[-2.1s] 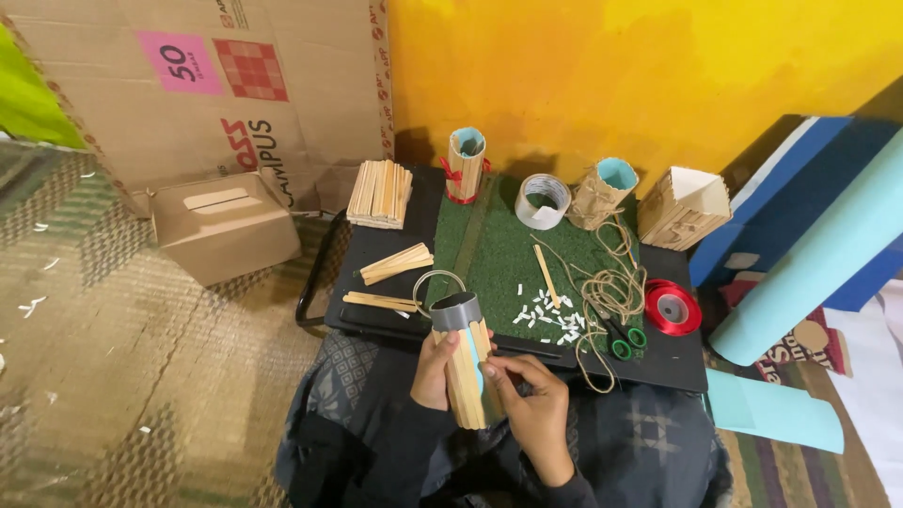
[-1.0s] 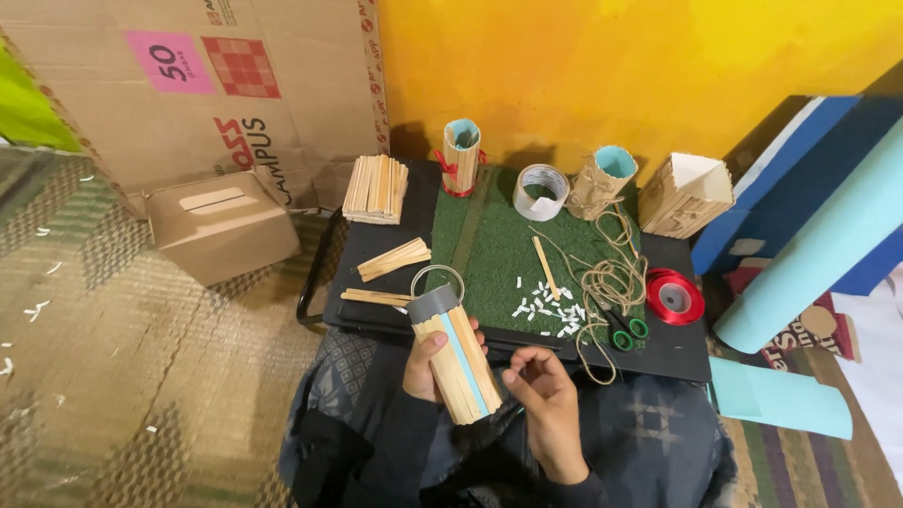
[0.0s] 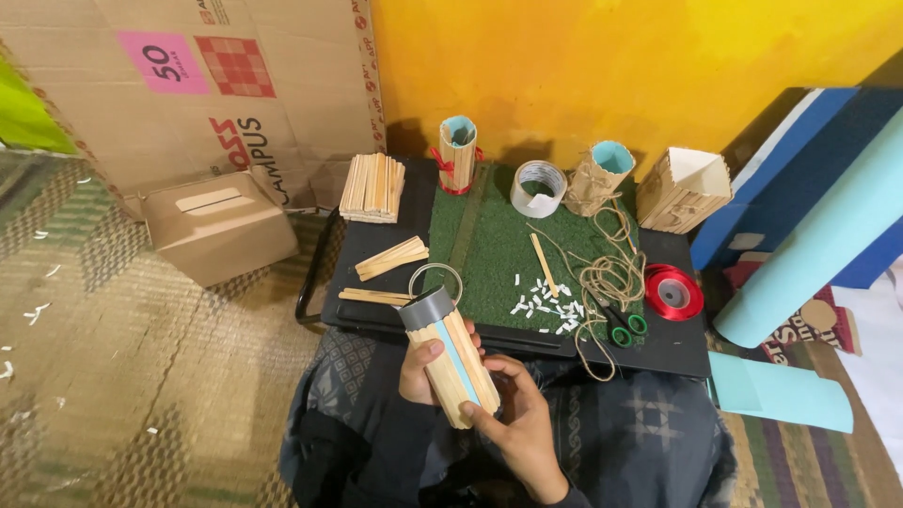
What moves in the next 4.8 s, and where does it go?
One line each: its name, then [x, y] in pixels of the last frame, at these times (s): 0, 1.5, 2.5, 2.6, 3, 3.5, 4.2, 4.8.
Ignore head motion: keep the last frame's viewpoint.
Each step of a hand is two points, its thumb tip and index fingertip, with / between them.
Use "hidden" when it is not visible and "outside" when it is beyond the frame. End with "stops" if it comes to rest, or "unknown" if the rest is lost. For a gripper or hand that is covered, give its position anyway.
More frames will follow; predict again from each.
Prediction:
tube covered with wooden sticks: [450, 358] [499, 266] [498, 274] stops
wooden popsicle stick: [450, 370] [530, 310] [522, 340] [524, 344] [525, 359] [524, 310] [503, 314] [492, 308]
left hand: [437, 347]/[460, 316] [499, 257]/[470, 242] [528, 348]/[526, 344] [533, 358]/[531, 356] [539, 379]/[540, 372] [538, 324]/[537, 321] [520, 322]/[519, 317] [510, 309]/[505, 302]
right hand: [465, 413]/[482, 366] [548, 344]/[553, 342] [552, 378]/[547, 368] [554, 382]/[548, 371] [552, 398]/[555, 381] [549, 348]/[547, 336] [530, 343]/[533, 336] [523, 328]/[527, 322]

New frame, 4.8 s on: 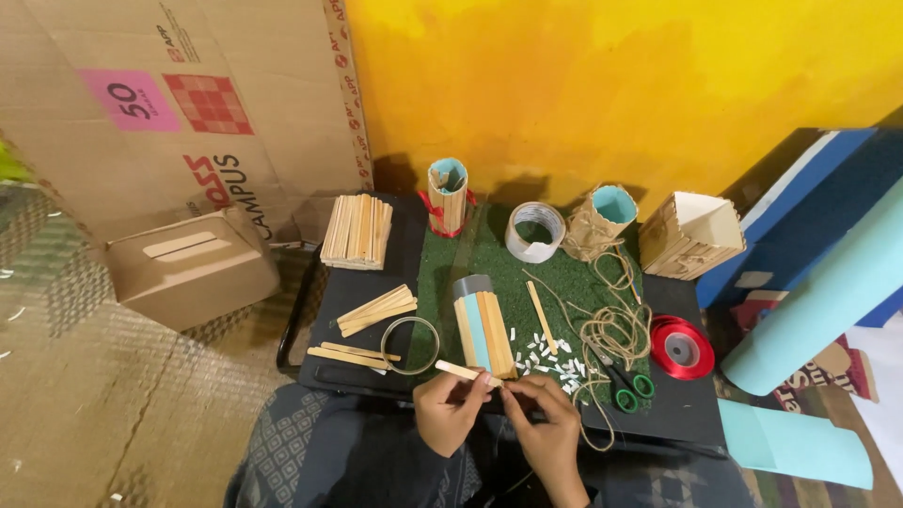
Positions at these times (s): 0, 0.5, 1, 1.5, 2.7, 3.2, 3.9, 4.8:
wooden popsicle stick: [470, 375] [459, 372] [487, 411] [491, 432] [470, 448] [473, 443] [488, 433] [511, 386]
left hand: [489, 380]/[483, 371] [469, 375]/[474, 372] [489, 415]/[505, 411] [491, 440]/[517, 426] [477, 449]/[497, 455] [475, 446]/[502, 450] [489, 442]/[507, 437] [455, 365]/[450, 342]
right hand: [504, 397]/[509, 389] [545, 380]/[545, 376] [559, 384]/[554, 371] [525, 407]/[525, 385] [508, 433]/[508, 420] [521, 424]/[519, 412] [557, 384]/[561, 372] [513, 412]/[505, 405]

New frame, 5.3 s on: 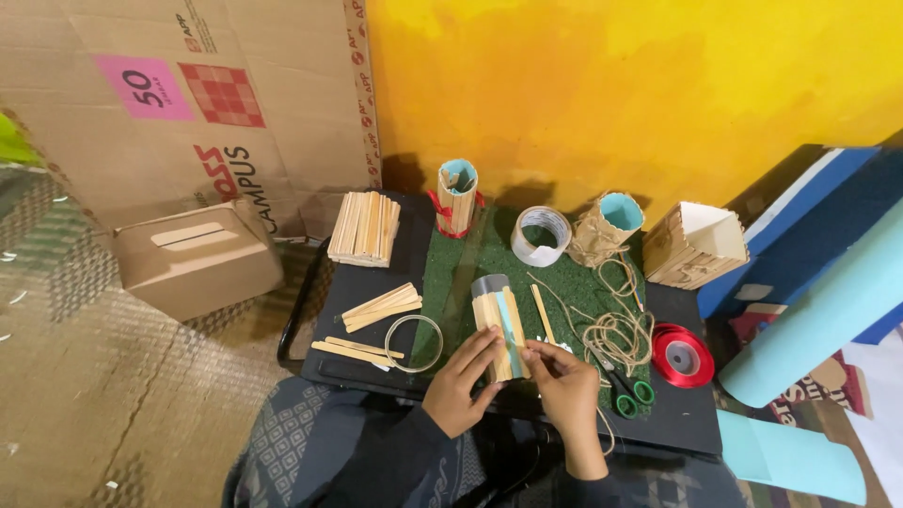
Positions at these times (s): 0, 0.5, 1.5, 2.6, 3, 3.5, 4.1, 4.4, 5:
wooden popsicle stick: [516, 330] [510, 335] [504, 336] [501, 335] [497, 334] [493, 333] hidden hidden hidden
wooden popsicle stick: hidden hidden hidden hidden hidden hidden hidden [376, 317] [401, 306]
left hand: [498, 386]/[503, 340] [494, 386]/[502, 341] [490, 385]/[502, 343] [491, 382]/[505, 349] [493, 381]/[501, 350] [501, 381]/[505, 372] [511, 400]/[517, 366] [403, 333]/[409, 312] [400, 317]/[396, 307]
right hand: [529, 357]/[530, 347] [520, 357]/[521, 351] [515, 356]/[516, 353] [493, 298]/[503, 274] [491, 298]/[499, 275] [488, 296]/[497, 273] [508, 313]/[528, 276] [512, 369]/[520, 337] [511, 374]/[518, 348]

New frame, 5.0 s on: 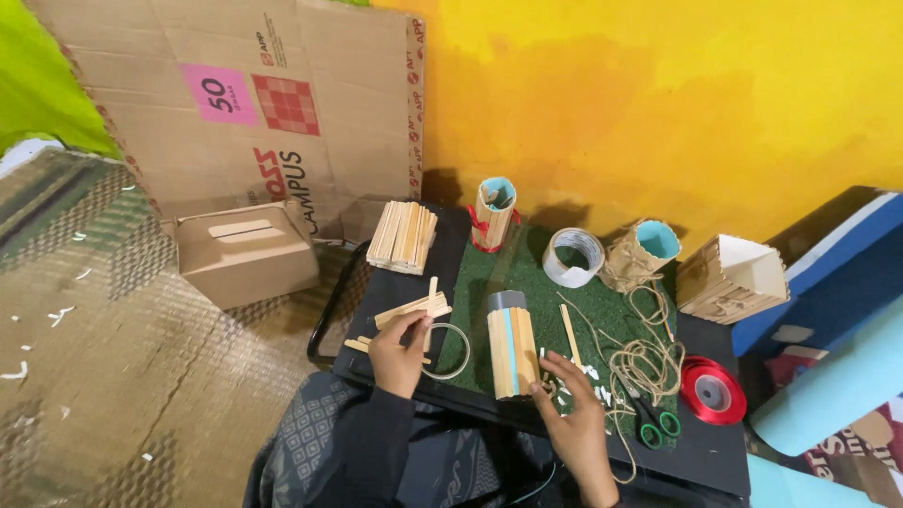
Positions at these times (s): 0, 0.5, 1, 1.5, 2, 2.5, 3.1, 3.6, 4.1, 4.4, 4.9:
wooden popsicle stick: [429, 313] [521, 348] [526, 349] [528, 349] [530, 351] [531, 350] [529, 346] [495, 334] [426, 310] stops
wooden popsicle stick: [571, 337] [571, 337] [571, 337] [571, 337] [571, 337] [571, 337] [571, 337] [585, 333] [570, 340] [533, 357] [533, 350]
left hand: [427, 324]/[424, 314] [522, 359]/[512, 353] [530, 362]/[525, 337] [526, 359]/[529, 333] [525, 355]/[526, 332] [527, 357]/[527, 332] [528, 366]/[516, 325] [493, 349]/[489, 328] [437, 321]/[433, 314] [506, 359]/[502, 330] [528, 365]/[526, 338]
right hand: [532, 391]/[542, 366] [523, 400]/[528, 373] [528, 399]/[535, 381] [528, 395]/[534, 377] [532, 395]/[534, 382] [534, 397]/[541, 375] [530, 396]/[538, 381] [596, 365]/[601, 363] [570, 377]/[571, 365] [542, 392]/[540, 380] [540, 382]/[541, 376]

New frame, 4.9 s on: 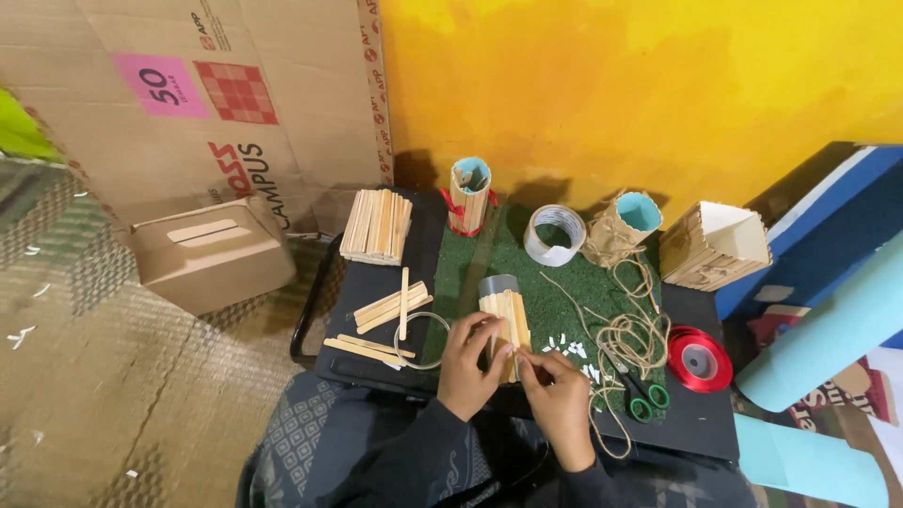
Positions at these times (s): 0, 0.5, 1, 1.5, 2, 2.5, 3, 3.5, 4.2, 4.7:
tube covered with wooden sticks: [504, 326] [503, 324] [503, 325] [506, 323] [504, 324] [507, 326] [515, 330] [531, 328] stops
wooden popsicle stick: [512, 332] [508, 331] [506, 335] [509, 334] [503, 333] [513, 338] [533, 334] [526, 359] [528, 386] [524, 374]
left hand: [508, 348]/[504, 320] [504, 346]/[506, 318] [500, 346]/[509, 320] [507, 356]/[509, 325] [501, 353]/[497, 314] [513, 356]/[500, 323] [506, 351]/[507, 331] [521, 358]/[524, 347] [544, 392]/[541, 386] [526, 385]/[523, 371]
right hand: [522, 364]/[522, 357] [517, 365]/[517, 355] [516, 375]/[517, 364] [519, 385]/[520, 374] [516, 391]/[510, 371] [528, 366]/[529, 351] [545, 371]/[540, 359] [539, 393]/[531, 384] [569, 382]/[558, 365] [551, 403]/[544, 399]

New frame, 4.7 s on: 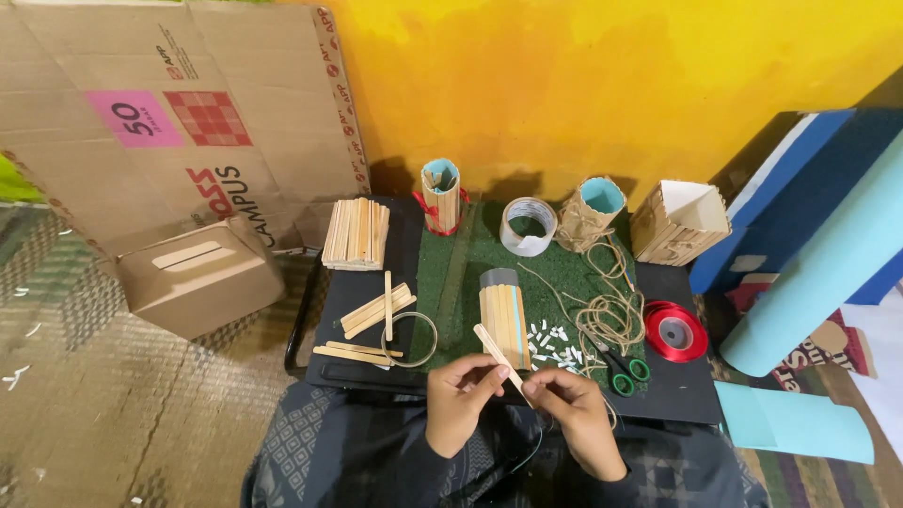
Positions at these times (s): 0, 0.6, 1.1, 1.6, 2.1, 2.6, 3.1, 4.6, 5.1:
wooden popsicle stick: [504, 365] [509, 401] [488, 348] [488, 327] [484, 328] [477, 329] [477, 331] [487, 352] [489, 356]
green-handled scissors: [622, 368] [622, 368] [628, 372] [615, 362] [633, 372] [652, 278] [651, 254] [520, 450] [519, 452]
left hand: [505, 376]/[502, 363] [511, 405]/[516, 408] [489, 361]/[487, 351] [486, 337]/[488, 333] [482, 337]/[484, 334] [476, 339]/[478, 336] [476, 339]/[479, 337] [485, 365]/[483, 359] [487, 368]/[487, 363]
right hand: [532, 392]/[525, 389] [542, 387]/[537, 375] [626, 385]/[633, 359] [622, 389]/[606, 351] [637, 400]/[642, 350] [665, 297]/[643, 272] [683, 290]/[637, 250] [506, 488]/[501, 425] [504, 486]/[497, 428]

